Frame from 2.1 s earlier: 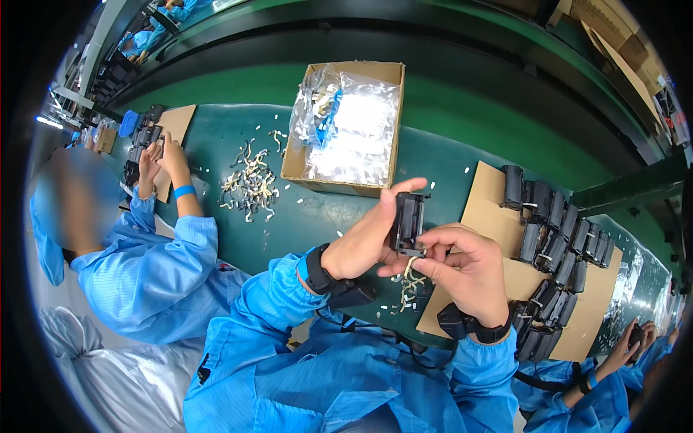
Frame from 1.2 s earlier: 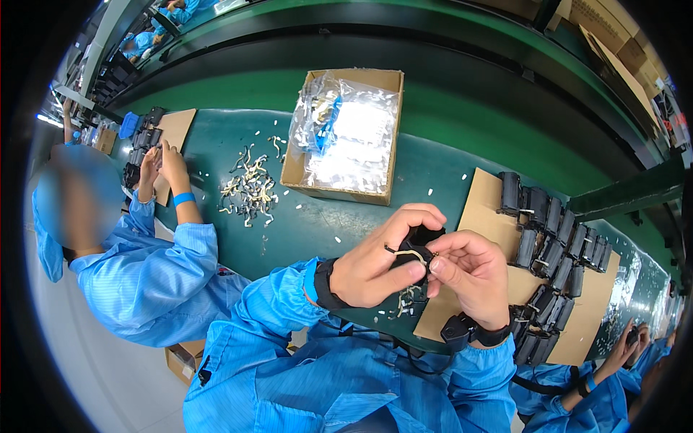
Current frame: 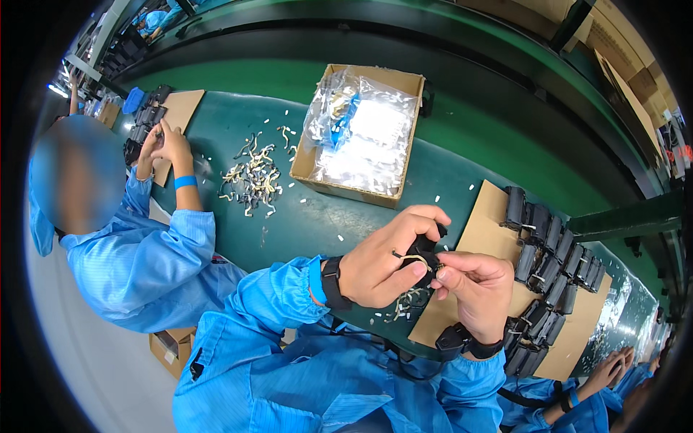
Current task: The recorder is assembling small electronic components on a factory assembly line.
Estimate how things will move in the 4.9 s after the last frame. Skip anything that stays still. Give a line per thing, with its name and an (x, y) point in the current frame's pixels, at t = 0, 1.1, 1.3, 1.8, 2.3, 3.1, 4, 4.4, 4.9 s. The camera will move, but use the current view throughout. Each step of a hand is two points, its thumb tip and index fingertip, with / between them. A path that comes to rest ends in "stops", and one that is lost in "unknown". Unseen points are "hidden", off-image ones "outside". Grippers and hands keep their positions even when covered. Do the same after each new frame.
black plastic housing: (423, 251) (415, 245) (415, 246) (419, 252) (443, 250) (423, 223) (418, 229) (429, 238) (427, 228)
thin flex cable: (415, 258) (405, 245) (400, 245) (406, 276) (436, 244) (440, 236) (439, 235) (440, 232) (442, 228)
left hand: (420, 262)/(434, 234) (420, 262)/(421, 233) (415, 259)/(418, 230) (419, 278)/(422, 243) (425, 267)/(445, 228) (409, 241)/(431, 233) (410, 251)/(429, 242) (414, 258)/(424, 246) (411, 250)/(428, 245)
right hand: (439, 270)/(437, 255) (429, 274)/(428, 259) (427, 276)/(426, 263) (433, 283)/(430, 276) (461, 247)/(461, 239) (446, 254)/(445, 235) (446, 252)/(444, 246) (448, 253)/(451, 239) (452, 246)/(461, 232)

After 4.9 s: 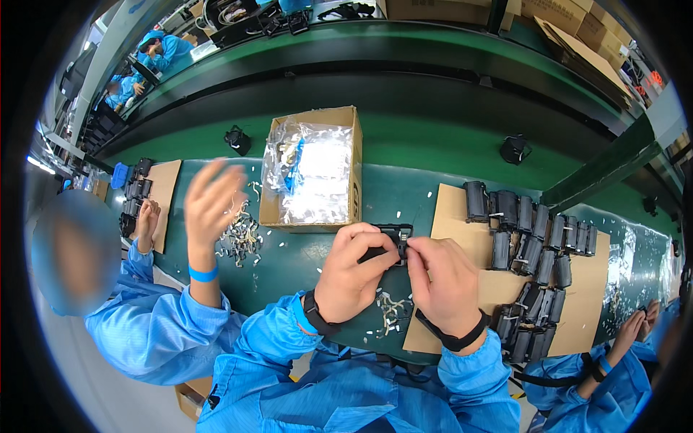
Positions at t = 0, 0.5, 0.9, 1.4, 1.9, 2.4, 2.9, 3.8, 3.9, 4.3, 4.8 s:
black plastic housing: (388, 244) (386, 244) (388, 246) (389, 248) (393, 247) (397, 236) (451, 217) (485, 88) (488, 97) (498, 136) (498, 136)
cardboard box of plastic bags: (313, 170) (313, 170) (313, 170) (313, 170) (313, 170) (313, 170) (313, 170) (313, 170) (313, 170) (310, 188) (288, 206)
left hand: (381, 267)/(393, 259) (382, 266)/(393, 257) (380, 269)/(395, 261) (386, 274)/(390, 255) (387, 272)/(389, 261) (385, 263)/(393, 253) (397, 260)/(399, 229) (401, 258)/(417, 243) (400, 260)/(415, 243) (408, 298)/(431, 279) (410, 306)/(424, 292)
right hand: (415, 255)/(416, 240) (414, 254)/(426, 239) (413, 254)/(427, 238) (414, 259)/(413, 241) (414, 262)/(405, 245) (415, 264)/(403, 246) (416, 249)/(433, 209) (445, 121)/(445, 82) (427, 106)/(429, 78) (336, 125)/(346, 128) (396, 295)/(391, 265)

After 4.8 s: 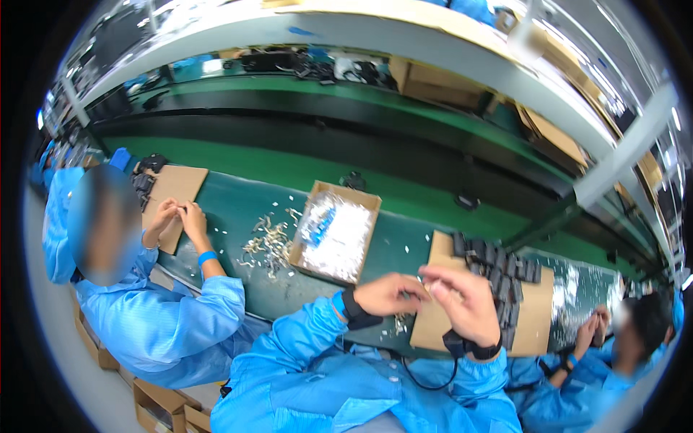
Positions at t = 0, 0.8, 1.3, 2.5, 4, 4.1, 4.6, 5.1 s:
thin flex cable: hidden hidden hidden (420, 327) (387, 320) (375, 317) (335, 302) (403, 319)
left hand: (420, 309)/(428, 301) (379, 314)/(382, 305) (361, 300)/(360, 295) (419, 322)/(421, 318) (389, 322)/(393, 320) (375, 315)/(380, 312) (337, 295)/(341, 292) (450, 330)/(458, 314)
right hand: (431, 286)/(426, 271) (451, 336)/(449, 327) (428, 337)/(426, 327) (431, 320)/(429, 310) (406, 320)/(395, 314) (397, 310)/(386, 302) (360, 269)/(356, 261) (478, 320)/(483, 313)

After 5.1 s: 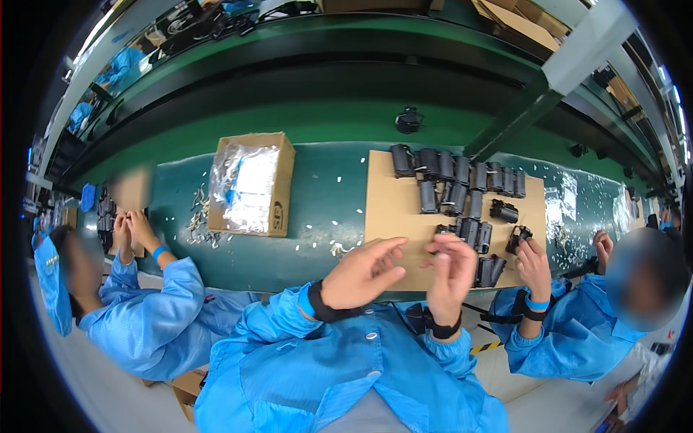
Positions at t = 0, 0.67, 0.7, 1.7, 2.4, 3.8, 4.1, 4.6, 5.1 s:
thin flex cable: (332, 268) (436, 269) (431, 269) (385, 229) (355, 294) (374, 284) (372, 277) hidden hidden
black plastic housing: (445, 234) (377, 246) (371, 250) (353, 257) (345, 262) (367, 258) (374, 255) (373, 267) (377, 282)
left hand: (399, 271)/(410, 248) (383, 280)/(371, 213) (379, 283)/(366, 215) (327, 252)/(347, 219) (334, 247)/(353, 225) (361, 245)/(373, 232) (363, 247)/(368, 224) (383, 293)/(374, 232) (377, 307)/(387, 255)
right hand: (434, 255)/(440, 245) (432, 276)/(430, 263) (427, 276)/(425, 263) (363, 271)/(391, 236) (372, 299)/(374, 292) (378, 288)/(380, 283) (377, 284)/(375, 271) (386, 280)/(376, 270) (396, 294)/(389, 285)

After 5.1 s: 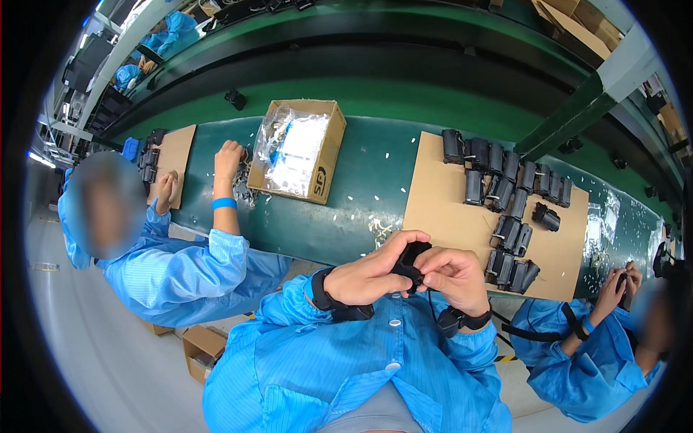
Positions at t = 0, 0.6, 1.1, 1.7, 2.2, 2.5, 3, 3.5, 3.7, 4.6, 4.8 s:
thin flex cable: hidden hidden (429, 281) (428, 279) (427, 280) (426, 281) (425, 283) (430, 257) (430, 254) hidden hidden
black plastic housing: (410, 263) (416, 264) (418, 263) (419, 263) (417, 258) (415, 255) (423, 277) (420, 244) (418, 241) (386, 161) (399, 92)
left hand: (405, 288)/(425, 237) (412, 291)/(432, 238) (415, 286)/(437, 238) (418, 283)/(435, 239) (416, 270)/(428, 227) (415, 264)/(425, 225) (416, 273)/(437, 251) (417, 267)/(429, 231) (417, 271)/(431, 235) (359, 235)/(338, 198) (344, 228)/(343, 214)
right hand: (427, 278)/(422, 268) (432, 287)/(430, 268) (434, 286)/(431, 272) (434, 287)/(432, 278) (430, 280)/(429, 270) (421, 276)/(428, 266) (436, 268)/(440, 264) (430, 265)/(436, 264) (430, 262)/(436, 262) (378, 172)/(389, 138) (388, 99)/(398, 81)

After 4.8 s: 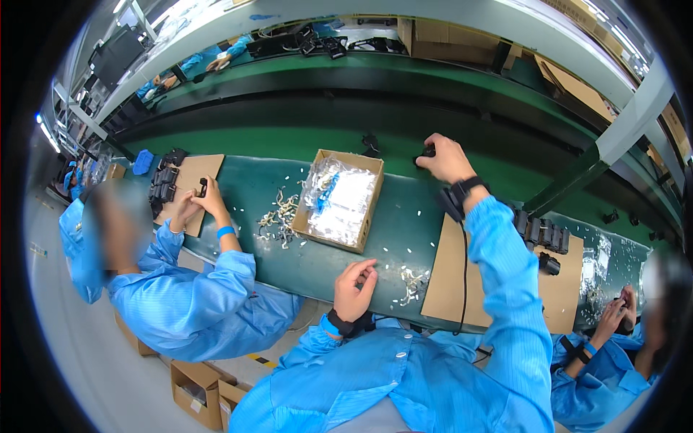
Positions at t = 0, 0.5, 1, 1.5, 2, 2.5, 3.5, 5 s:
black plastic housing: (429, 155) (438, 139) (469, 160) stops
thin flex cable: hidden hidden hidden (412, 278) (411, 272) (422, 279) (403, 295) hidden
left hand: (375, 275)/(375, 262) (372, 274)/(372, 267) (386, 282)/(389, 275) (405, 282)/(408, 271) (392, 276)/(402, 263) (415, 286)/(417, 277) (400, 301)/(403, 301) (453, 312)/(464, 299)
right hand: (421, 161)/(429, 144) (432, 148)/(431, 120) (423, 284)/(424, 278) (423, 283)/(425, 278) (424, 273)/(424, 271) (430, 283)/(431, 278) (419, 303)/(403, 289) (508, 312)/(528, 299)

